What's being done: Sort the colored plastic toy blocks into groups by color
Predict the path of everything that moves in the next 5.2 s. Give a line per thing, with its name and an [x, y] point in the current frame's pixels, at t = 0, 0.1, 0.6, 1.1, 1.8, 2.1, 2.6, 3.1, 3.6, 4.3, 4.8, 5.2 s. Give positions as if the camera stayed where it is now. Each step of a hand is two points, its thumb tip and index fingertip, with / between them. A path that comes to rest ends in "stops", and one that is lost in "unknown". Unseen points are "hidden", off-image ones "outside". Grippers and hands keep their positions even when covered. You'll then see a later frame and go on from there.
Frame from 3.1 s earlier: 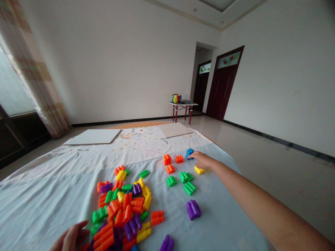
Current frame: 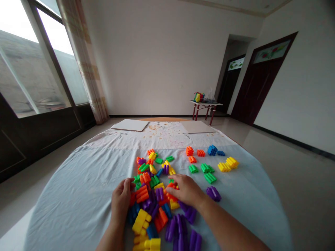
orange three-tube block: hidden [170, 199] [171, 195] [194, 157] stops
orange three-tube block: hidden hidden hidden [185, 183] [185, 183] [183, 185] [183, 185] [182, 188] [192, 168] [193, 155] stops
small orange block: hidden hidden hidden [175, 190] [175, 190] [175, 190] [175, 190] [175, 190] [175, 190] [175, 190] [175, 190] [177, 182]
right hand: [167, 190]/[167, 180] [168, 190]/[170, 188] [176, 199]/[164, 193] [194, 160]/[195, 156] [189, 157]/[191, 154] [187, 183]/[177, 179] [184, 190]/[179, 179] [187, 193]/[182, 186] [193, 173]/[192, 167] [192, 157]/[195, 156] [177, 188]/[169, 187] [179, 186]/[174, 182]

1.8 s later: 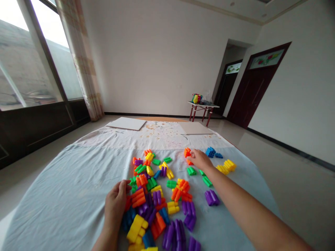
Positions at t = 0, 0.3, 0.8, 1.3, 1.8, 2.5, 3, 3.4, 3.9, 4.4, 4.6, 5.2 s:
orange three-tube block: [184, 186] [182, 188] [181, 188] [181, 192] [191, 171] [192, 157] stops
small orange block: [176, 195] [176, 195] [176, 195] [176, 195] [176, 195] [176, 195] [176, 195] [177, 186] [174, 194] [182, 179] [203, 156] [201, 160]
left hand: [127, 181]/[130, 182] [126, 181]/[129, 183] [125, 182]/[128, 183] [124, 183]/[127, 184] [115, 184]/[118, 183] [117, 188]/[121, 188] stops
right hand: [188, 159]/[190, 156] [187, 187]/[176, 182] [183, 194]/[178, 182] [186, 197]/[181, 190] [192, 176]/[192, 170] [191, 159]/[194, 158] [175, 192]/[167, 191] [178, 190]/[173, 185] [174, 197]/[174, 188] [186, 182]/[183, 180] [200, 161]/[199, 161] [201, 160]/[201, 161]

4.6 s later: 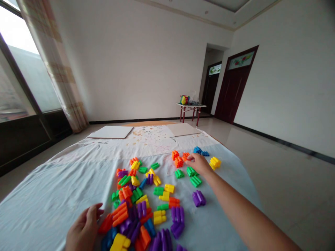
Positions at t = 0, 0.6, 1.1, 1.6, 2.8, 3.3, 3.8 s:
small orange block: [174, 203] [174, 203] [173, 202] [172, 197] [194, 158] [194, 162] [193, 162]
right hand: [186, 163]/[186, 163] [188, 161]/[189, 163] [173, 201]/[170, 199] [172, 199]/[167, 199] [194, 161]/[191, 160] [196, 164]/[192, 161] [197, 161]/[193, 160]

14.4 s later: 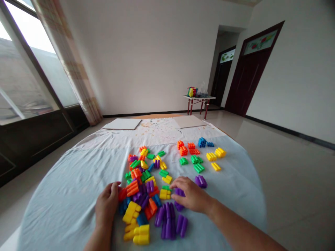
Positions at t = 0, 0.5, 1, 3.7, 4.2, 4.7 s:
small yellow block: [130, 233] [130, 233] [130, 231] [226, 161] [227, 162] [228, 163]
right hand: [173, 198]/[170, 191] [161, 227]/[153, 205] outside/[127, 235] [227, 163]/[225, 160] [215, 161]/[212, 157] [175, 180]/[169, 170]

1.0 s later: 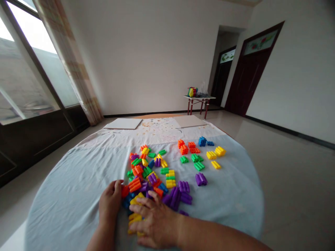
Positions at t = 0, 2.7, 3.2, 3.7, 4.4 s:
small yellow block: [134, 224] [226, 159] stops
right hand: [137, 246]/[131, 229] [227, 161]/[225, 159] [215, 159]/[212, 156] [177, 177]/[171, 167] [187, 176]/[180, 168]

